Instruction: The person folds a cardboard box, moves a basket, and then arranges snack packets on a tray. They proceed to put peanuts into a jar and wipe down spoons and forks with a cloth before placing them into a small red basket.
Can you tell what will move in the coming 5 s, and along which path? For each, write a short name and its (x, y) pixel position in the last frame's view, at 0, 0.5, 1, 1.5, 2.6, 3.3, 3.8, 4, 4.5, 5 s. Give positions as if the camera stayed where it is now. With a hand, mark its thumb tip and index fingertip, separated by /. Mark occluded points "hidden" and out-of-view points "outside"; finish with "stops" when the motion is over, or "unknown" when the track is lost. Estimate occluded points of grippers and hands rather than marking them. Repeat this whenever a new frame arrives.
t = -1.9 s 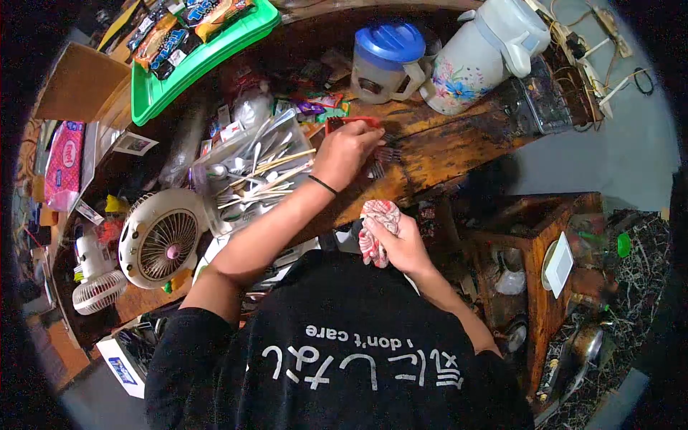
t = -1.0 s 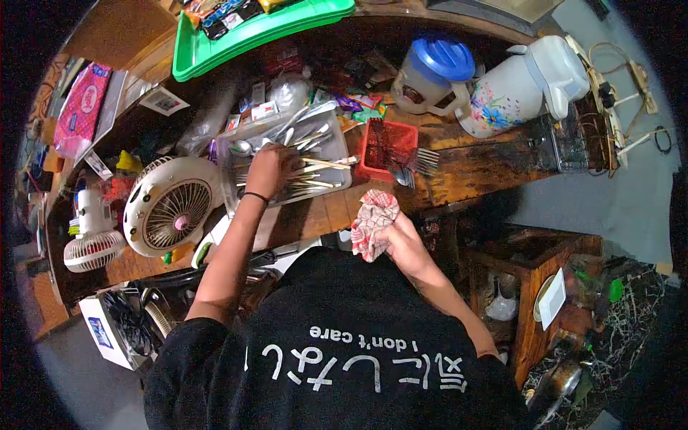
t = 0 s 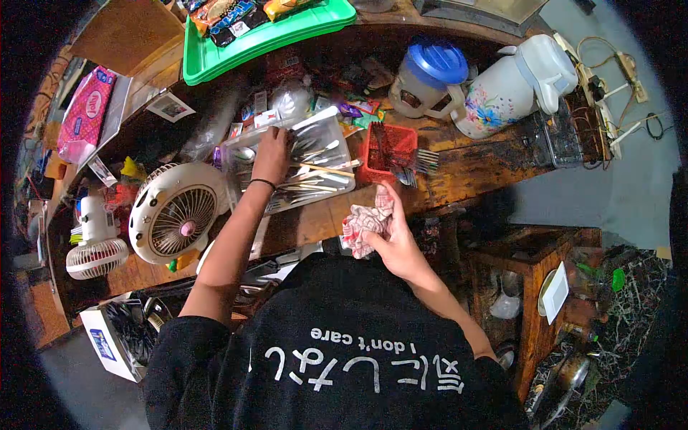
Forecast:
red and white patterned cloth: (365, 225) (363, 217) (426, 188) (430, 190) (416, 217) (470, 190) (433, 215) (406, 231) (417, 238) (406, 235)
metal fork: hidden (247, 118) (399, 195) (420, 196) hidden (435, 184) (427, 194) (398, 208) (397, 201) (327, 122)
left hand: (287, 144)/(287, 134) (269, 120)/(268, 119) (375, 195)/(391, 201) (400, 213)/(396, 222) (412, 203)/(414, 215) (401, 205)/(402, 219) (397, 203)/(404, 191) (400, 197)/(405, 202) (383, 167)/(391, 157) (397, 119)/(408, 105)
right hand: (371, 225)/(382, 186) (367, 222)/(363, 201) (426, 186)/(418, 181) (434, 182)/(426, 179) (420, 213)/(430, 205) (482, 178)/(474, 168) (421, 208)/(412, 217) (389, 228)/(390, 235) (418, 235)/(406, 253) (400, 225)/(392, 236)

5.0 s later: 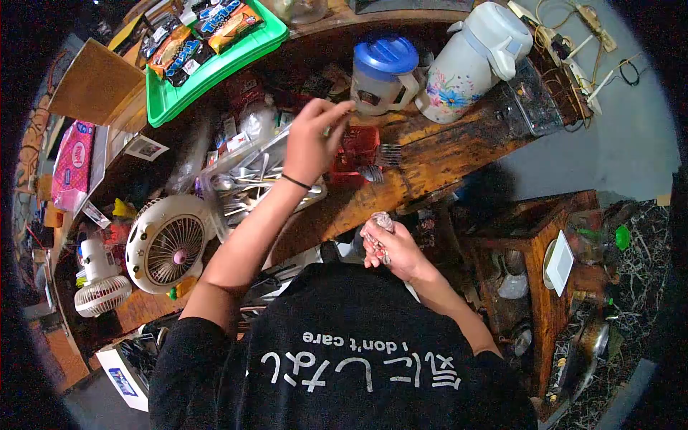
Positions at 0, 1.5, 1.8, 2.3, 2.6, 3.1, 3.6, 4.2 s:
red and white patterned cloth: (380, 230) (349, 226) (353, 229) (352, 230) (343, 227) (344, 228) (366, 187) (412, 189)
metal spoon: hidden hidden hidden hidden hidden (225, 163) (348, 181) (394, 189)
left hand: (346, 120)/(353, 104) (256, 176)/(253, 162) (258, 158)/(254, 150) (246, 191)/(245, 180) (247, 188)/(246, 171) (219, 174)/(220, 162) (326, 194)/(328, 192) (374, 215)/(380, 224)
right hand: (371, 222)/(366, 233) (358, 229)/(341, 213) (361, 232)/(347, 215) (360, 235)/(346, 217) (352, 230)/(338, 213) (350, 231)/(338, 213) (372, 187)/(364, 168) (408, 175)/(402, 183)

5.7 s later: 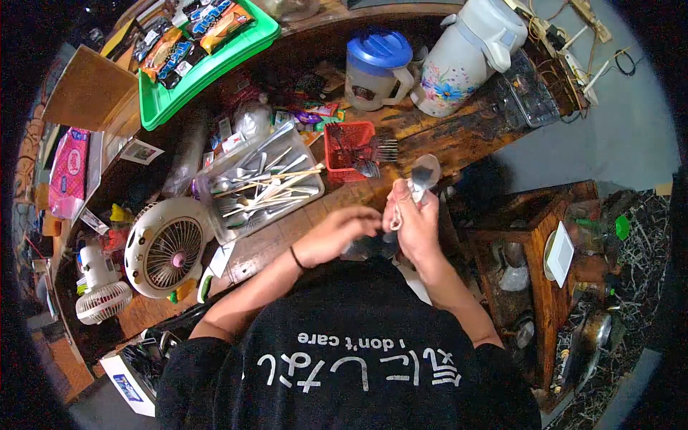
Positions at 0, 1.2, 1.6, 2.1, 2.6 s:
red and white patterned cloth: (406, 203) (375, 230) (376, 227) (368, 227) (353, 222)
metal spoon: (417, 187) (354, 161) (364, 167) hidden hidden
left hand: (370, 224)/(381, 220) (344, 164)/(360, 148) (353, 181)/(357, 159) (269, 170)/(264, 158) (218, 156)/(215, 153)
right hand: (400, 181)/(393, 200) (361, 221)/(364, 230) (362, 217)/(364, 227) (356, 216)/(357, 224) (345, 215)/(344, 213)

